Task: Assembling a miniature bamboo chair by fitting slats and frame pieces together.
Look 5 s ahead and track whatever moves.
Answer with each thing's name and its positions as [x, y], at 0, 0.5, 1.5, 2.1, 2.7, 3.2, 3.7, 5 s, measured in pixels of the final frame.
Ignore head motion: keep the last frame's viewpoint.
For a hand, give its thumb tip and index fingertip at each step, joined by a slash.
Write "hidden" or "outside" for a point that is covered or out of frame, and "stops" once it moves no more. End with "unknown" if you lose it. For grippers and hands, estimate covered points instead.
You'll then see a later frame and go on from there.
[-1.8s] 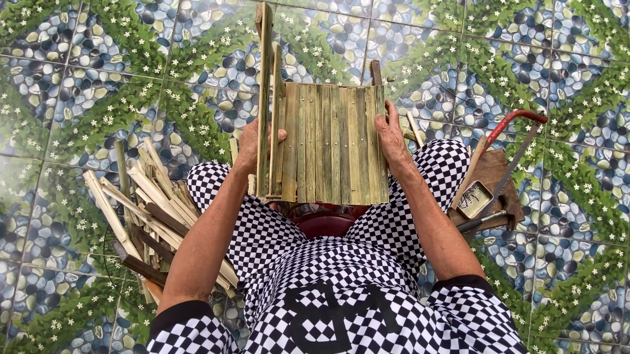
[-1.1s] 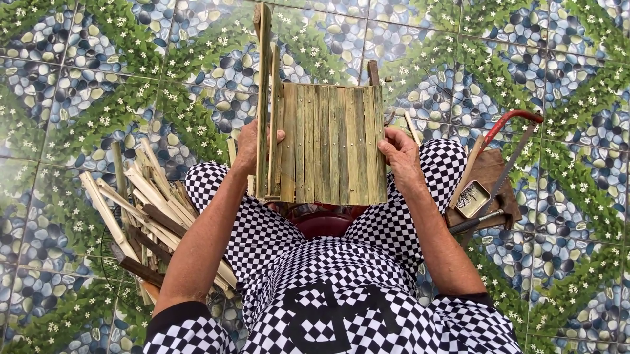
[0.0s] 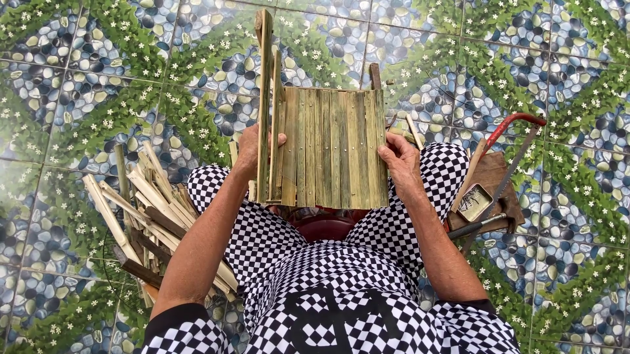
left hand: [286, 135]/[272, 139] [284, 133]/[271, 139] [281, 134]/[268, 140] [283, 133]/[271, 143] [271, 134]/[268, 140] [273, 135]/[265, 138] [288, 131]/[270, 131] [272, 128]/[266, 136]

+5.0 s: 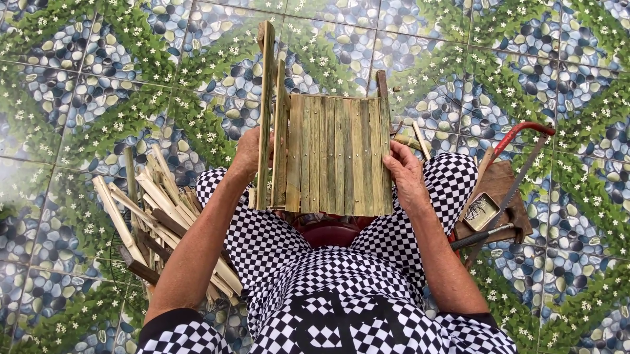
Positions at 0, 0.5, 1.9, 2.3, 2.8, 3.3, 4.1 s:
left hand: [279, 135]/[274, 143] [281, 137]/[277, 142] [277, 138]/[273, 145] [278, 138]/[275, 146] [289, 136]/[280, 145] [291, 138]/[286, 143] [300, 152]/[283, 154]

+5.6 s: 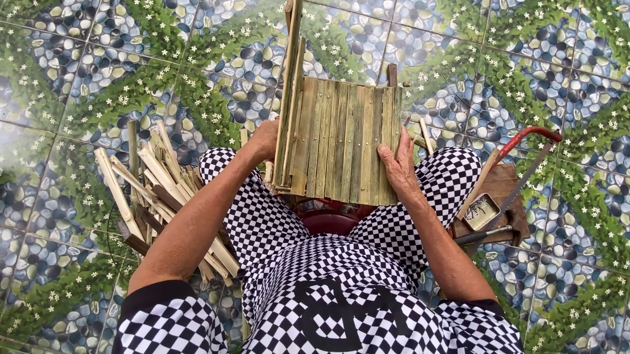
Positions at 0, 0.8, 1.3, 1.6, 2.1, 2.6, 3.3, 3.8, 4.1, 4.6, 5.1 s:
left hand: [302, 138]/[293, 139] [290, 109]/[285, 107] [298, 99]/[293, 107] [292, 92]/[288, 102] [295, 94]/[290, 100] [307, 100]/[291, 94] [298, 123]/[307, 109] [312, 111]/[306, 110] [316, 106]/[310, 106] [297, 113]/[302, 116] [292, 106]/[302, 117]

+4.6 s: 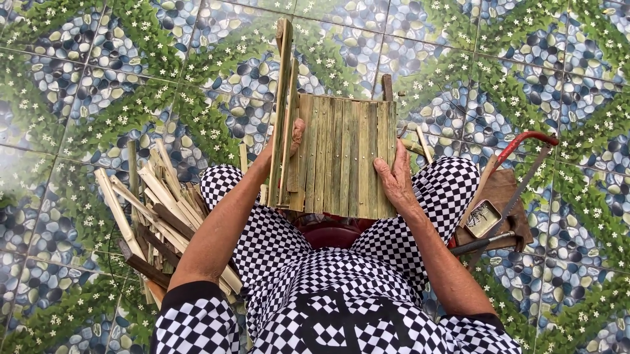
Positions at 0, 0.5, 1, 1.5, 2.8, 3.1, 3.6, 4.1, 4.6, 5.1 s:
left hand: [294, 125]/[298, 128] [288, 119]/[299, 129] [277, 125]/[296, 116] [301, 114]/[295, 108] [300, 118]/[299, 126] [303, 117]/[300, 123] [303, 115]/[299, 120] [303, 114]/[298, 123] [296, 108]/[301, 117] [296, 114]/[300, 114]
right hand: [377, 162]/[397, 139] [377, 161]/[397, 140] [377, 160]/[397, 137] [375, 159]/[397, 137] [377, 132]/[379, 136] [382, 142]/[379, 136] [373, 128]/[378, 133] [313, 215]/[321, 165] [311, 215]/[311, 171] [304, 209]/[310, 164]

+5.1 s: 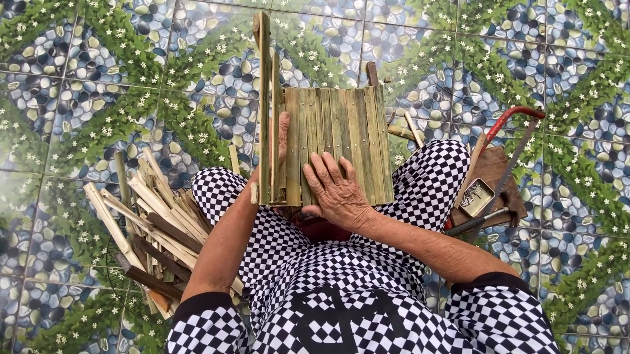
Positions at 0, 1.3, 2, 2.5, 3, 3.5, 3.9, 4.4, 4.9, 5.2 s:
miniature bamboo chair: [325, 145] [313, 147] [314, 144] [331, 142] [324, 138] [321, 117] [321, 89] [329, 108] [336, 113] [334, 113]
left hand: [285, 115]/[289, 114] [276, 127]/[274, 116] [279, 130]/[269, 114] [299, 109]/[295, 104] [299, 104]/[297, 104] [281, 78]/[289, 74] [263, 50]/[260, 29] [269, 82]/[248, 48] [269, 121]/[256, 92] [265, 118]/[268, 100]
right hand: [301, 210]/[304, 165] [372, 135]/[372, 142] [369, 135]/[363, 130] [390, 141]/[378, 128] [377, 129]/[372, 123] [385, 87]/[377, 106] [399, 46]/[394, 60] [420, 107]/[434, 81] [395, 134]/[392, 113] [389, 124]/[387, 112]

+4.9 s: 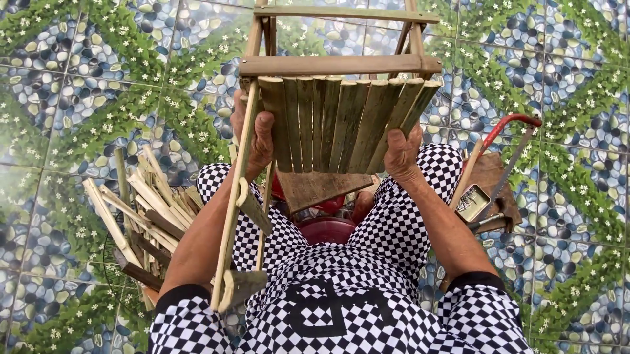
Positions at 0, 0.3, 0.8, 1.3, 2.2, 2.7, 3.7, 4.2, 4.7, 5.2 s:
miniature bamboo chair: [333, 110] [332, 110] [331, 124] [326, 143] [325, 143] [324, 137] stops
left hand: [266, 116]/[255, 87] [263, 113]/[267, 97] [272, 114]/[275, 108] [269, 129]/[276, 121] [272, 130]/[274, 115] [263, 125]/[265, 109] [259, 114]/[259, 114] stops
right hand: [390, 132]/[388, 111] [385, 122]/[383, 111] [366, 139]/[378, 123] [363, 175]/[364, 166] [368, 169]/[361, 163] [370, 163]/[360, 161] [364, 173]/[365, 163] [365, 170]/[361, 161] [358, 165]/[363, 153] [359, 162]/[358, 151]

